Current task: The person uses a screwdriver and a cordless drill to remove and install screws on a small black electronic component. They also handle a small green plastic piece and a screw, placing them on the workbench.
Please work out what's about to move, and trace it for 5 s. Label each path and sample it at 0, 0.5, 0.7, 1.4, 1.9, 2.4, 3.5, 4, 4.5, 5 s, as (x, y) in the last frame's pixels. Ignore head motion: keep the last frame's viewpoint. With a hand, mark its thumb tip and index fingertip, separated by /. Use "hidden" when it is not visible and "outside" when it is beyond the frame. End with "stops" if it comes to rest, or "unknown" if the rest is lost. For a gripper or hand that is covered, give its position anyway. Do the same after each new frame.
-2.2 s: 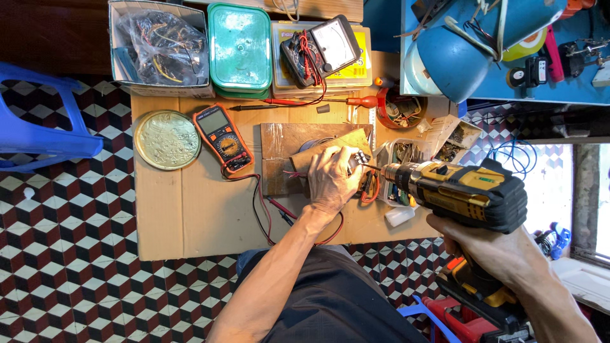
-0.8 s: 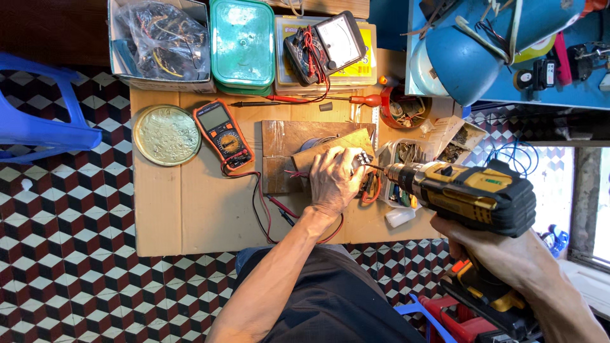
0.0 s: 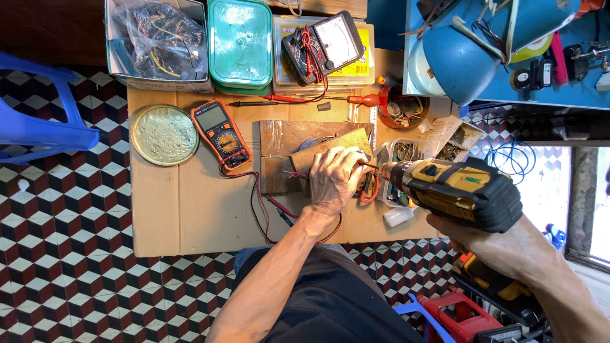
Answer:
yellow and black cordless drill: (458, 193) (461, 193) (460, 194) (468, 180) (463, 168) (463, 161) (470, 162) (474, 164) (472, 169) (469, 171)
left hand: (364, 168)/(362, 160) (364, 167)/(362, 158) (366, 167)/(363, 156) (361, 164)/(355, 150) (361, 165)/(356, 150) stops
right hand: (428, 220)/(434, 207) (429, 220)/(434, 209) (429, 219)/(435, 209) (439, 213)/(441, 206) (435, 201)/(439, 187) (436, 190)/(443, 181) (443, 195)/(454, 193) (442, 200)/(453, 187) (441, 204)/(456, 199) (443, 202)/(455, 196)

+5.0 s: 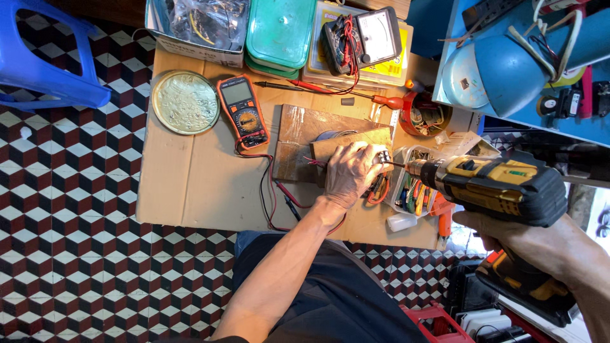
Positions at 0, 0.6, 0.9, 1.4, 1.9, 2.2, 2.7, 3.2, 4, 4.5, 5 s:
yellow and black cordless drill: (494, 190) (494, 188) (489, 191) (481, 195) (490, 194) (487, 192) (490, 199) (485, 202) (496, 176) (491, 180) (483, 182)
right hand: (461, 217)/(474, 213) (460, 216)/(473, 212) (455, 217)/(465, 208) (451, 227)/(448, 197) (453, 215)/(460, 203) (450, 213)/(456, 200) (450, 219)/(456, 209) (448, 220)/(452, 204) (456, 202)/(467, 192) (452, 203)/(464, 195) (443, 206)/(451, 190)

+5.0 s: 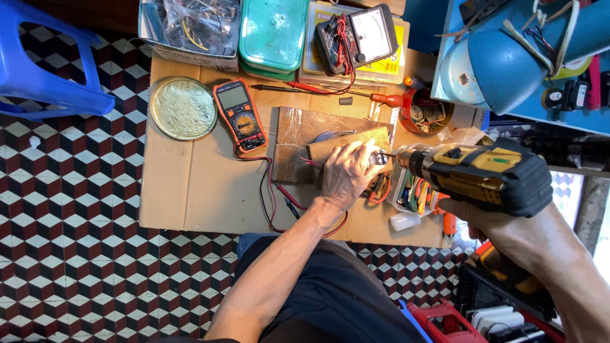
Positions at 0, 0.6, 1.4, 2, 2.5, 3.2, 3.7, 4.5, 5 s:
yellow and black cordless drill: (482, 177) (479, 176) (472, 178) (471, 179) (473, 175) (483, 192) (481, 194) (475, 199) (475, 187)
right hand: (442, 203)/(450, 186) (437, 202)/(454, 196) (435, 208)/(431, 173) (432, 210)/(426, 173) (437, 205)/(431, 168) (443, 215)/(450, 200) (443, 217)/(451, 202) (436, 225)/(440, 201) (441, 217)/(432, 178)

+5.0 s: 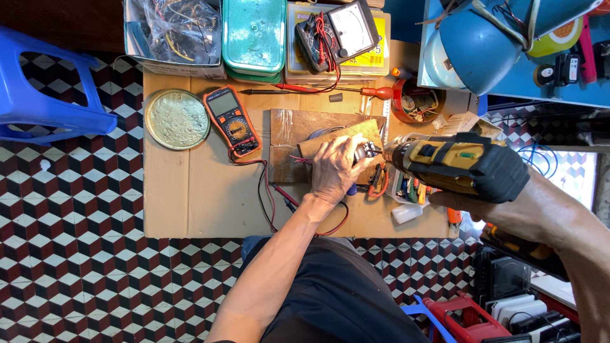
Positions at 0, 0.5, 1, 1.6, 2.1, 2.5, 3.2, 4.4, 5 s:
yellow and black cordless drill: (462, 168) (453, 171) (474, 177) (470, 177) (473, 179) (474, 179) (470, 156) (461, 153) (461, 153)
right hand: (431, 200)/(420, 163) (436, 205)/(443, 184) (438, 201)/(441, 169) (435, 199)/(440, 173) (438, 202)/(438, 174) (438, 201)/(439, 175) (438, 192)/(424, 154) (436, 194)/(416, 155) (436, 194)/(416, 153)

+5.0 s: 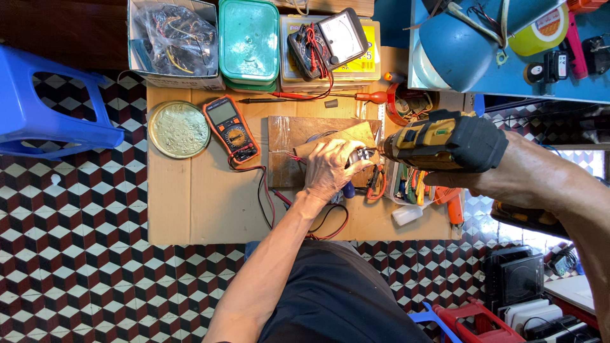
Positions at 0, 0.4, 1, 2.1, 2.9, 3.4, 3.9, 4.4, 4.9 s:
yellow and black cordless drill: (446, 145) (446, 143) (459, 165) (456, 160) (449, 157) (443, 161) (459, 168) stops
right hand: (425, 186)/(404, 148) (424, 186)/(403, 148) (434, 196)/(434, 163) (425, 196)/(413, 158) (424, 198)/(408, 159) (425, 197)/(423, 171) (430, 204)/(427, 165) (429, 201)/(429, 170) (433, 201)/(432, 173)

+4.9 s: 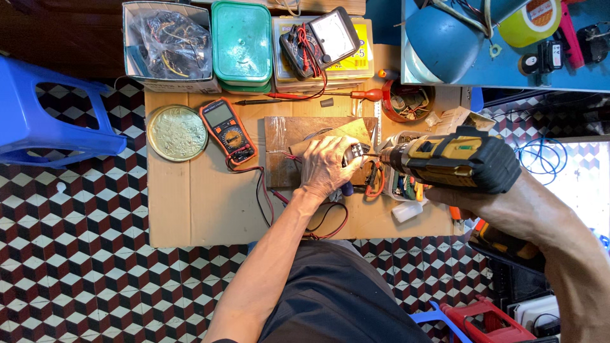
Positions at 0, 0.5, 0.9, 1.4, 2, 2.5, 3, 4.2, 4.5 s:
yellow and black cordless drill: (456, 163) (444, 147) (443, 148) (440, 153) (437, 158) (442, 170) (471, 194) (450, 168) (450, 168)
small black electronic component: (353, 152) (353, 153) (353, 153) (354, 152) (354, 152) (353, 154) (337, 149) (362, 162) (363, 171)
left hand: (364, 159)/(354, 145) (364, 161)/(353, 143) (363, 162)/(354, 143) (363, 160)/(353, 143) (362, 160)/(354, 142) (361, 162)/(353, 144) (344, 164)/(336, 132) (377, 172)/(348, 139) (380, 179)/(357, 142)
right hand: (428, 194)/(427, 166) (419, 189)/(406, 153) (421, 190)/(408, 152) (414, 194)/(396, 151) (415, 197)/(397, 158) (418, 201)/(410, 163) (464, 196)/(456, 184) (403, 160)/(391, 152) (383, 157)/(369, 147)

